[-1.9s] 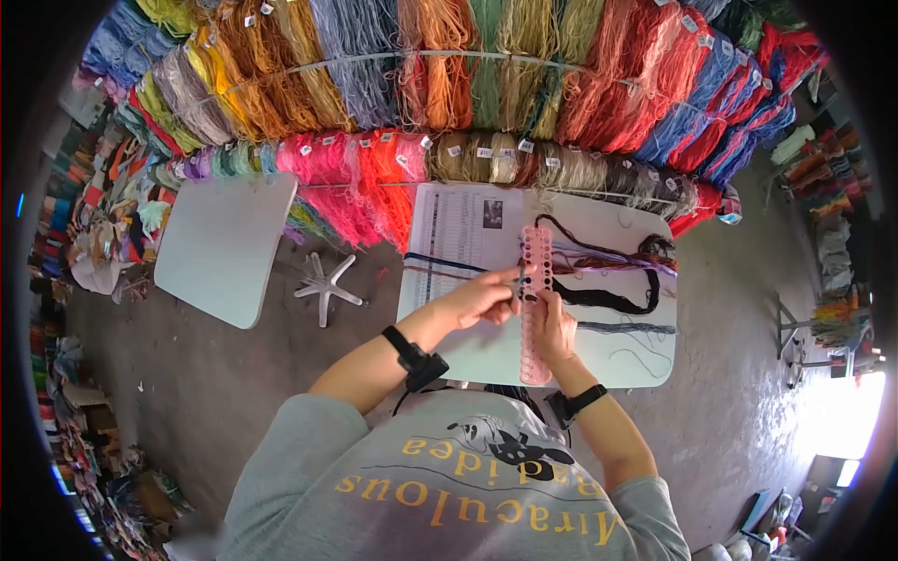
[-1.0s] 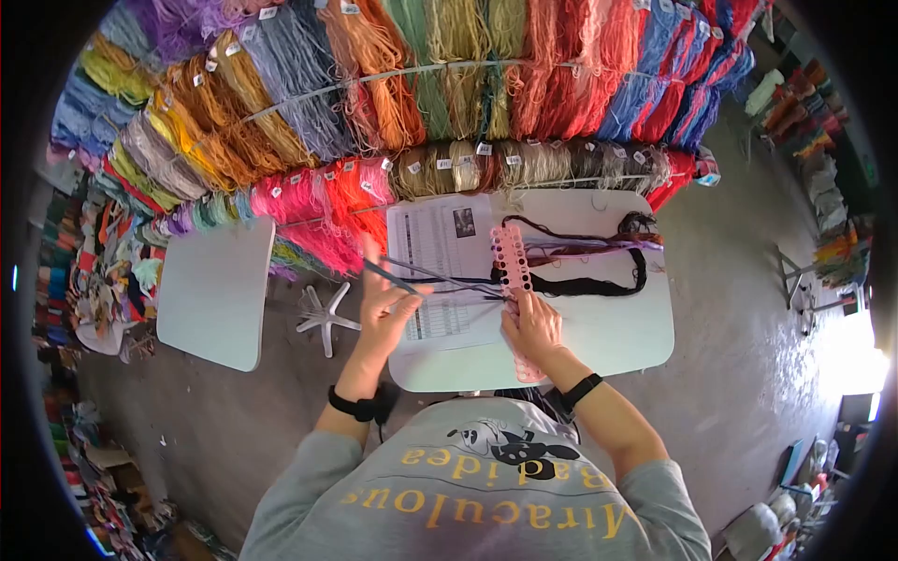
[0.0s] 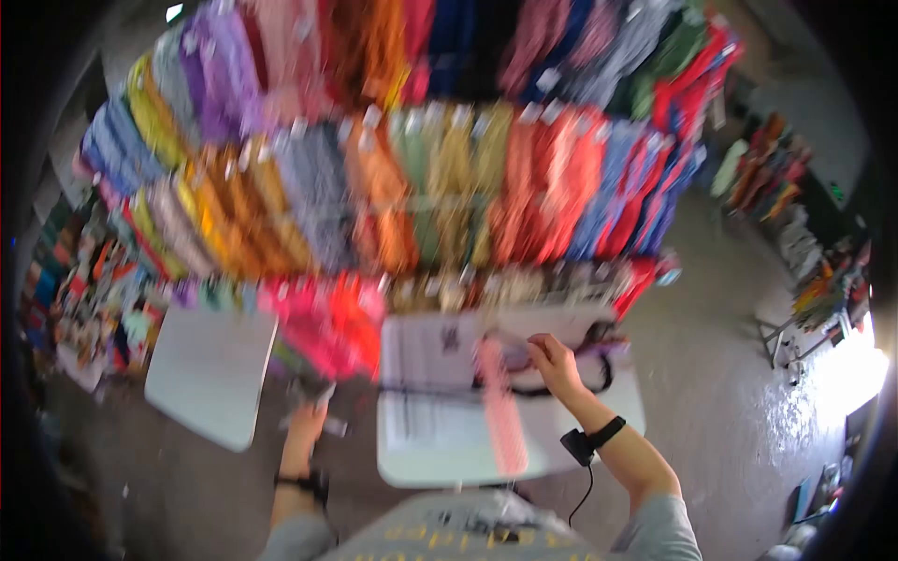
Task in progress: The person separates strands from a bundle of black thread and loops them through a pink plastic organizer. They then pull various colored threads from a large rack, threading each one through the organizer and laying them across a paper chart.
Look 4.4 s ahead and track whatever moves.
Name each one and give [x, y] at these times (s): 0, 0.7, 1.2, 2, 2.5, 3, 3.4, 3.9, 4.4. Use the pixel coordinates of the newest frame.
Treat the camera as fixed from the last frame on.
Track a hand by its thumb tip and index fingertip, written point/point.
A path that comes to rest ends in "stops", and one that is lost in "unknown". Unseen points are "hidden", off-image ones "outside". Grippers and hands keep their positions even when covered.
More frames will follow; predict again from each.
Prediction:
light gray thread strands: hidden [649, 36] [671, 48] [664, 58] [610, 271] [554, 417] [527, 446] [598, 406] [555, 403]
left hand: [332, 409]/[319, 408] [326, 425]/[325, 429] [341, 416]/[340, 417] [345, 419]/[345, 412] [513, 410]/[528, 392] [493, 465]/[496, 460] [512, 441]/[518, 440] [462, 417]/[464, 425] [448, 409]/[457, 411]
right hand: [530, 349]/[531, 346] [650, 47]/[653, 51] [676, 69]/[670, 71] [666, 87]/[662, 92] [569, 397]/[569, 397] [599, 461]/[598, 458] [535, 443]/[525, 413] [766, 362]/[762, 360] [628, 380]/[627, 370]

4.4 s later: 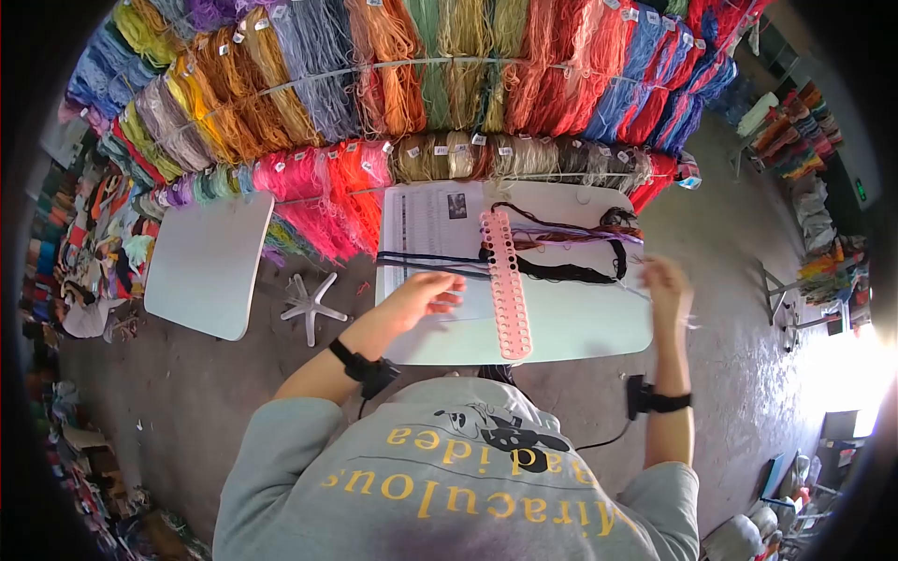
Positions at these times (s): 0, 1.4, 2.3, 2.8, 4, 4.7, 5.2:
light gray thread strands: [568, 280] [542, 292] [575, 307] [575, 306] [433, 270] [426, 284] [426, 284]
left hand: [451, 279]/[461, 283] [479, 308]/[479, 325] [483, 279]/[492, 285] [499, 283]/[503, 286] [365, 243]/[377, 252] [318, 271]/[315, 275] [394, 43]/[391, 36]
right hand: [649, 267]/[647, 257] [636, 281]/[619, 279] [508, 284]/[507, 283] [504, 284]/[507, 283] [492, 298]/[502, 280] [489, 300]/[498, 283] [489, 301]/[495, 290]

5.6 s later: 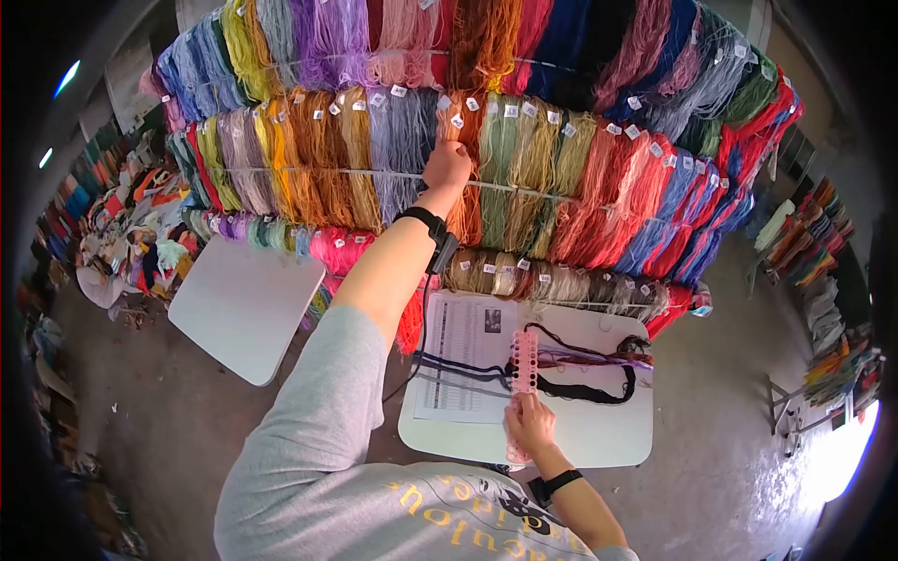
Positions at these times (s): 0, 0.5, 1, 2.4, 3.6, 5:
orange thread strands: hidden [479, 153] [518, 309] [680, 483] [533, 327] [686, 467]
left hand: [462, 148]/[462, 151] [478, 150]/[471, 151] [530, 372]/[530, 368] [482, 151]/[472, 146] [517, 370]/[518, 369] [490, 146]/[482, 145]
right hand: [511, 409]/[518, 400] [512, 409]/[517, 400] [545, 353]/[540, 350] [720, 479]/[715, 480] [526, 318]/[517, 326] [727, 446]/[724, 453]

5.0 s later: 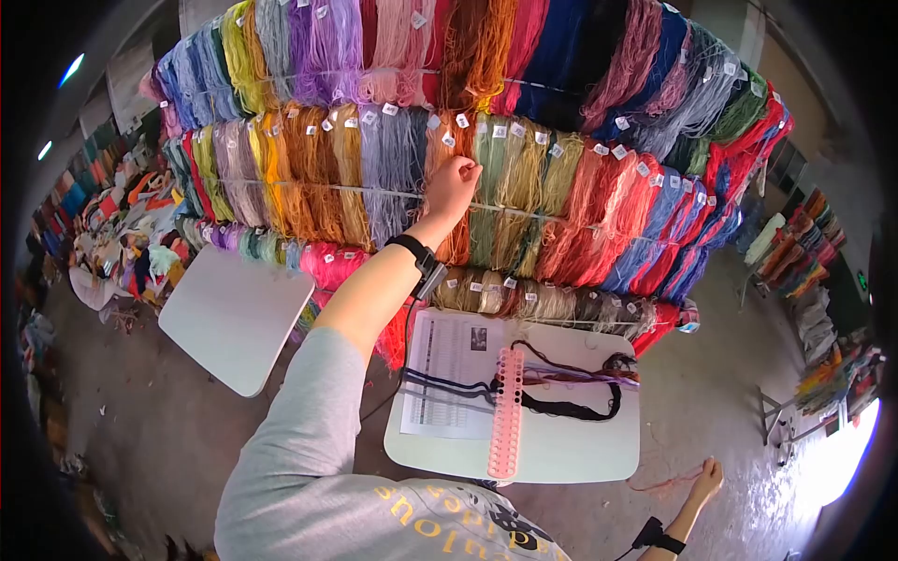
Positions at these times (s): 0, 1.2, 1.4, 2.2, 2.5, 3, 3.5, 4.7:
orange thread strands: [673, 481] [593, 376] [550, 385] [585, 449] [564, 427] [568, 449] [568, 449] [555, 442]
left hand: [478, 166]/[470, 165] [530, 314]/[527, 312] [518, 397]/[512, 393] [465, 453]/[468, 463] [404, 396]/[413, 395] [485, 416]/[491, 419] [500, 420]/[505, 420] [463, 388]/[471, 394]
right hand: [714, 459]/[712, 466] [603, 367]/[589, 374] [527, 365]/[516, 372] [709, 437]/[704, 438] [743, 422]/[739, 422] [507, 421]/[508, 417] stops

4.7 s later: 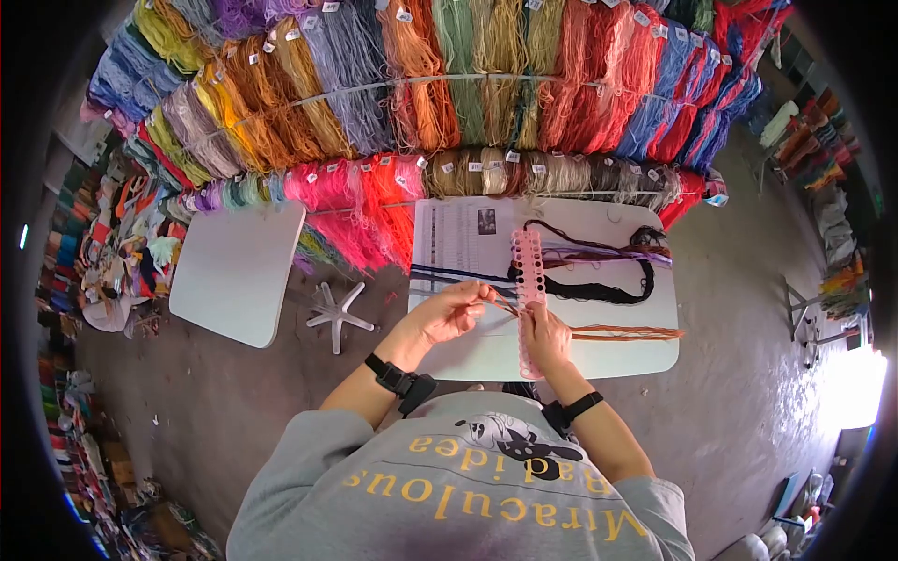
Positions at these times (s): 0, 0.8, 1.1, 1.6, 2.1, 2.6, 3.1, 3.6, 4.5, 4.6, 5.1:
orange thread strands: [589, 332] [452, 296] [437, 293] [457, 298] stops
dark gray thread strands: hidden hidden hidden hidden hidden hidden [360, 48] [388, 89] [639, 322] [642, 328] [618, 331]
left hand: [476, 282]/[486, 288] [417, 287]/[425, 297] [357, 259]/[370, 261] [327, 157]/[327, 140] [317, 121]/[348, 91] [369, 41]/[366, 44] [358, 47]/[351, 52] [429, 125]/[430, 127] [374, 53]/[361, 49] [380, 42]/[365, 42] [368, 55]/[372, 57]
right hand: [527, 315]/[532, 310] [520, 324]/[527, 306] [519, 325]/[526, 307] [519, 325]/[524, 314] [520, 325]/[525, 316] [520, 325]/[524, 316] [520, 326]/[524, 316] [525, 319]/[530, 311] [727, 332]/[727, 331] [733, 346]/[731, 344] [714, 320]/[709, 318]

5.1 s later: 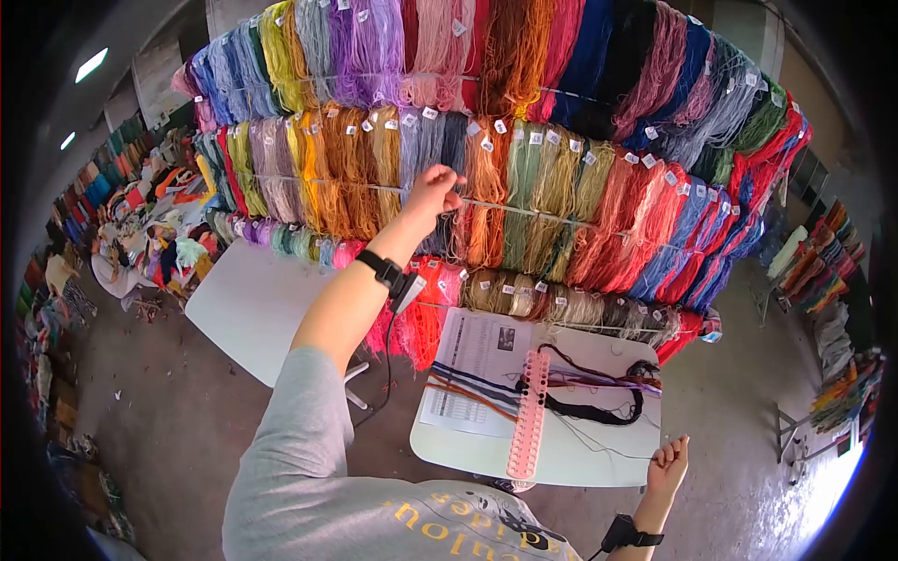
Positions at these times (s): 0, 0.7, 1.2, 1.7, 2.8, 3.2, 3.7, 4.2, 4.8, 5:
dark gray thread strands: [603, 446] [540, 344] [585, 398] [603, 443] [592, 460] [593, 461] [507, 427] [499, 424] [499, 421] [510, 428]
left hand: [454, 174]/[456, 176] [527, 367]/[535, 319] [512, 409]/[528, 356] [486, 417]/[495, 413] [521, 431]/[525, 427] [524, 428]/[525, 434] [494, 410]/[498, 413] [489, 407]/[502, 406] [499, 424]/[502, 423] [507, 426]/[506, 429]
right hand: [691, 438]/[686, 437] [575, 344]/[561, 347] [633, 370]/[627, 368] [737, 445]/[734, 437] [533, 429]/[533, 428] [530, 432]/[536, 426] [523, 433]/[528, 430] [519, 443]/[511, 430] [521, 444]/[503, 418] [522, 442]/[514, 419]

